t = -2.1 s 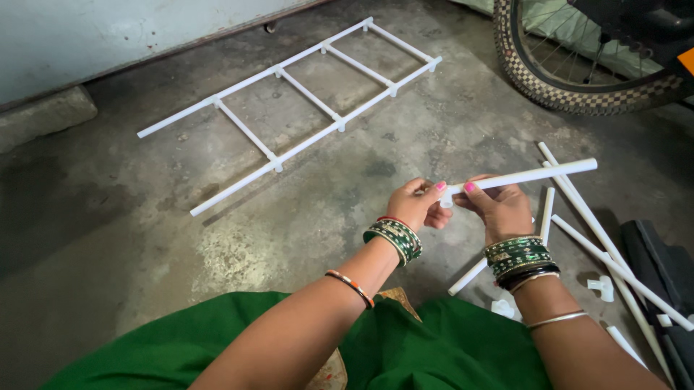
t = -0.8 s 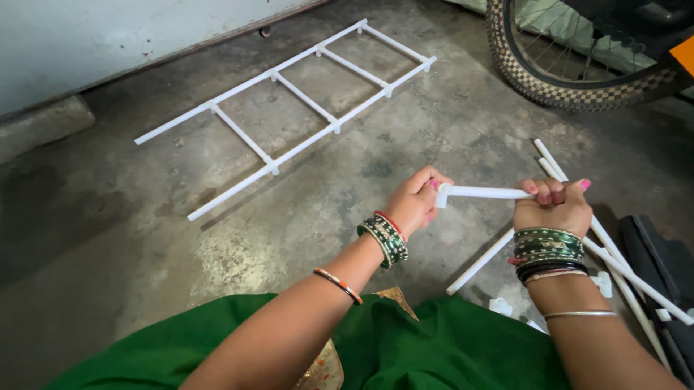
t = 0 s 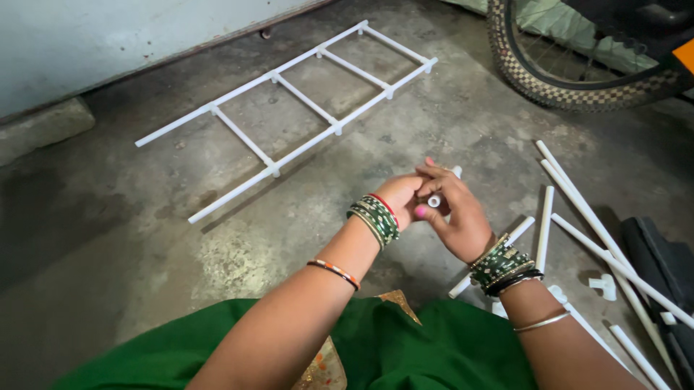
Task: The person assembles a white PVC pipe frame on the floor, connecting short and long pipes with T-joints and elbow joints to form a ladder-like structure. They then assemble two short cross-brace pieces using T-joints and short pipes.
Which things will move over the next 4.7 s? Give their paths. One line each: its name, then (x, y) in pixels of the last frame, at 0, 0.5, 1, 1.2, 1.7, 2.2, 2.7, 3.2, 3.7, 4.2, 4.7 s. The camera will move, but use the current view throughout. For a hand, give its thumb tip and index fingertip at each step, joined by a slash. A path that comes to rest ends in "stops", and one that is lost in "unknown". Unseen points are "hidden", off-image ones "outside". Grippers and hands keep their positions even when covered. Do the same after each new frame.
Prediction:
short white PVC pipe: (445, 187) (394, 189) (382, 185) (374, 184) (374, 191) (378, 193) (375, 196) stops
short white PVC pipe with joint: hidden (409, 211) (415, 210) (427, 220) (435, 233) (433, 234) stops
white plastic pipe joint: (457, 172) (415, 160) (403, 165) (400, 165) (409, 178) (416, 179) stops
white plastic pipe joint: (557, 295) (557, 295) (557, 295) (557, 295) (557, 295) (557, 295) (557, 295) (557, 295) (536, 280) (480, 250) (418, 215)
white plastic pipe joint: (604, 286) (604, 286) (604, 286) (604, 286) (604, 286) (604, 286) (604, 286) (522, 261) (453, 239) (394, 221) (387, 209)
plain white PVC pipe: (544, 230) (544, 230) (544, 230) (544, 230) (544, 230) (544, 230) (544, 230) (544, 230) (538, 235) (525, 225) (525, 225)
left hand: (432, 174)/(443, 172) (381, 201)/(388, 191) (375, 202)/(372, 191) (360, 198)/(363, 191) (357, 197)/(361, 191) (357, 200)/(364, 195) (411, 211)/(416, 194) (495, 230)/(503, 219) (489, 234)/(495, 221) (390, 225)/(396, 212) (425, 226)/(424, 205)
right hand: (418, 209)/(421, 188) (421, 237)/(422, 210) (411, 241)/(407, 211) (417, 243)/(412, 224) (434, 238)/(422, 232) (442, 233)/(429, 228) (498, 220)/(496, 213) (542, 272)/(570, 289) (530, 268)/(535, 261) (442, 217)/(440, 212) (437, 203)/(425, 203)

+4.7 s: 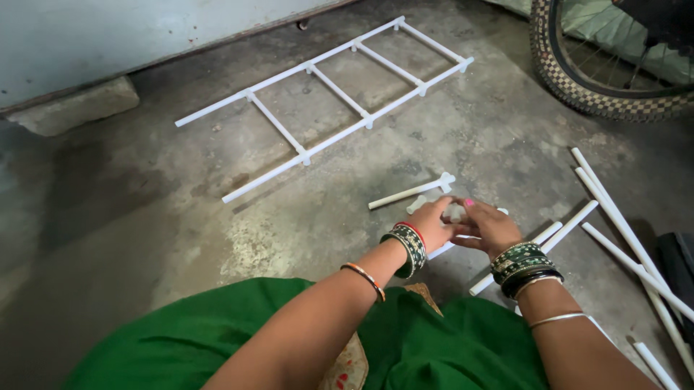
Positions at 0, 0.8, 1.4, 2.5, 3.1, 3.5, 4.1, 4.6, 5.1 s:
short white PVC pipe with joint: (451, 245) (472, 232) (494, 199) (493, 207) (491, 210) (492, 214) (491, 223) (496, 198) (469, 199)
white plastic pipe joint: (454, 212) (429, 194) (438, 192) (429, 191) (435, 202) (433, 203) (434, 203) (440, 184) (416, 189)
left hand: (456, 225)/(455, 203) (428, 195)/(427, 193) (434, 198)/(441, 190) (422, 188)/(427, 194) (426, 199)/(434, 201) (428, 174)/(431, 200) (432, 185)/(429, 199) (438, 170)/(433, 183) (414, 168)/(411, 183)
right hand: (471, 202)/(456, 202) (456, 248)/(450, 235) (477, 198)/(472, 185) (471, 206)/(466, 194) (470, 212)/(465, 202) (458, 216)/(453, 205) (449, 213)/(457, 210) (461, 199)/(463, 184) (536, 179)/(512, 202)

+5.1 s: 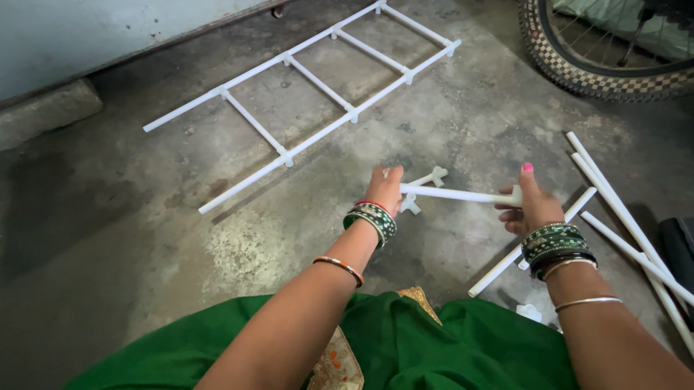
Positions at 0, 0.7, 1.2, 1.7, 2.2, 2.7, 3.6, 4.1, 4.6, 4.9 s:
short white PVC pipe: (412, 185) (412, 185) (412, 185) (412, 185) (412, 185) (412, 185) (414, 187) (506, 195) (495, 192) (495, 193)
short white PVC pipe with joint: (461, 195) (471, 206) (471, 217) (471, 212) (474, 227) (469, 245) (461, 245) stops
white plastic pipe joint: (438, 175) (438, 175) (438, 175) (438, 175) (438, 175) (438, 175) (446, 166) (560, 184) (557, 186) (556, 188)
white plastic pipe joint: (403, 188) (410, 214) (417, 226) (421, 214) (426, 232) (416, 261) stops
white plastic pipe joint: (410, 205) (410, 205) (410, 205) (410, 205) (410, 205) (410, 203) (394, 195) (427, 195) (434, 197) (435, 199)
left hand: (401, 164)/(399, 180) (411, 205)/(407, 214) (429, 198)/(421, 224) (426, 194)/(419, 210) (433, 214)/(421, 226) (401, 208)/(408, 194) (401, 203)/(395, 188) (437, 200)/(434, 190) (437, 192)/(441, 192) (438, 186)/(443, 191)
right hand: (530, 169)/(506, 194) (539, 175)/(545, 173) (533, 195)/(528, 199) (534, 193)/(522, 199) (527, 200)/(521, 207) (508, 204)/(507, 219) (459, 204)/(470, 199) (497, 188)/(488, 192) stops

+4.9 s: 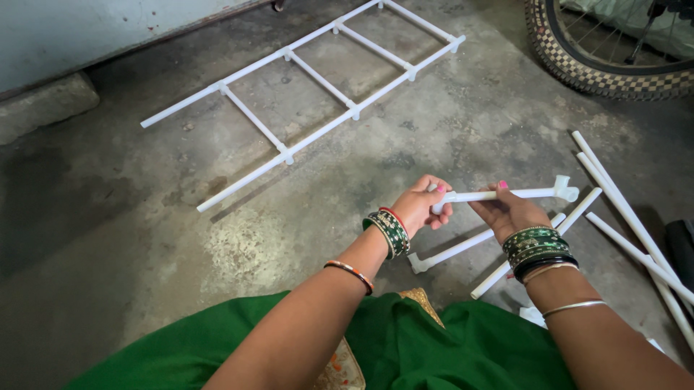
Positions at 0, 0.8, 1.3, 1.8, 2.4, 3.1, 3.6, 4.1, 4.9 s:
short white PVC pipe: (505, 195) (512, 193) (507, 193) (504, 190) (507, 190) (509, 193) (506, 193) (475, 194) (475, 196)
white plastic pipe joint: (564, 190) (572, 190) (573, 188) (569, 186) (568, 184) (562, 190) (565, 188) (535, 184) (533, 198)
white plastic pipe joint: (440, 199) (446, 202) (442, 203) (444, 193) (448, 202) (457, 194) (434, 197) (417, 199) (415, 194)
left hand: (442, 186)/(447, 191) (444, 193)/(446, 197) (443, 184)/(449, 194) (448, 182)/(441, 184) (435, 170)/(452, 183) (464, 191)/(453, 190) (453, 184)/(451, 202) (423, 188)/(428, 201) (429, 177)/(428, 178)
right hand: (502, 184)/(494, 188) (510, 183)/(498, 185) (507, 182)/(496, 187) (497, 182)/(487, 185) (508, 181)/(499, 185) (501, 180)/(495, 184) (496, 181)/(483, 187) (550, 172)/(546, 171) (540, 179)/(530, 187)

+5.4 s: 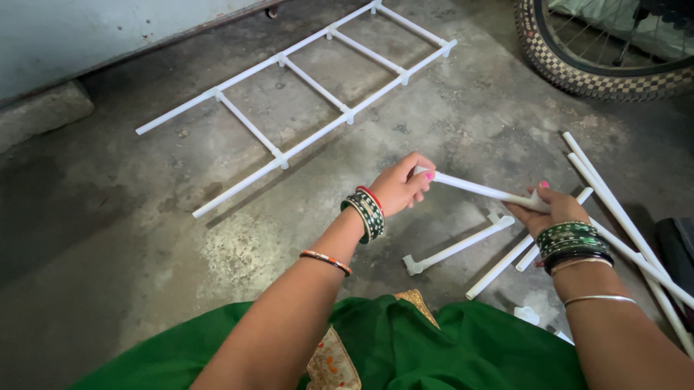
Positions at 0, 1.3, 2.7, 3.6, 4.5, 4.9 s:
short white PVC pipe: (480, 190) (468, 190) (398, 182) (402, 180) (393, 185) (393, 185)
white plastic pipe joint: (538, 203) (532, 194) (435, 161) (434, 160) stops
white plastic pipe joint: (423, 173) (406, 180) hidden (361, 209) stops
left hand: (431, 174)/(431, 173) (407, 167)/(408, 195) (373, 198)/(375, 192) (414, 203)/(414, 187) (446, 233)/(448, 216) (587, 287)/(596, 265)
right hand: (544, 188)/(537, 189) (540, 183)/(536, 181) (538, 230)/(536, 225) (537, 231)/(533, 232) (537, 229)/(537, 242) (675, 306)/outside

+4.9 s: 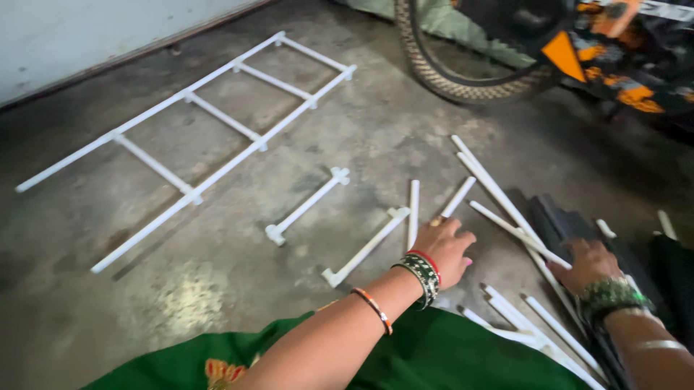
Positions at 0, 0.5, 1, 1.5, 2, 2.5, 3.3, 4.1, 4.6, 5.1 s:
short white PVC pipe with joint: (370, 246) (370, 246) (370, 246) (370, 246) (370, 246) (370, 246) (362, 238) (383, 200) (391, 200) (389, 187)
white plastic pipe joint: (332, 278) (332, 278) (332, 278) (332, 278) (332, 278) (332, 278) (327, 270) (356, 210) (352, 200) (349, 205)
short white PVC pipe: hidden (519, 321) (478, 280) (468, 271) (474, 206) (341, 190) (287, 269) (306, 231) (306, 222) (306, 224)
left hand: (467, 262)/(470, 242) (492, 337)/(535, 338) (472, 264)/(493, 265) (457, 257)/(460, 255) (470, 216)/(469, 213) (326, 206)/(330, 193) (284, 277)/(280, 270) (302, 239)/(303, 231) (304, 230)/(306, 219) (296, 233)/(303, 229)
right hand: (544, 264)/(567, 241) (553, 371)/(552, 325) (506, 291)/(507, 262) (507, 301)/(513, 268) (490, 257)/(499, 229) (379, 218)/(382, 196) (345, 251)/(349, 259) (365, 203)/(364, 204) (365, 195)/(362, 196) (362, 197)/(359, 197)

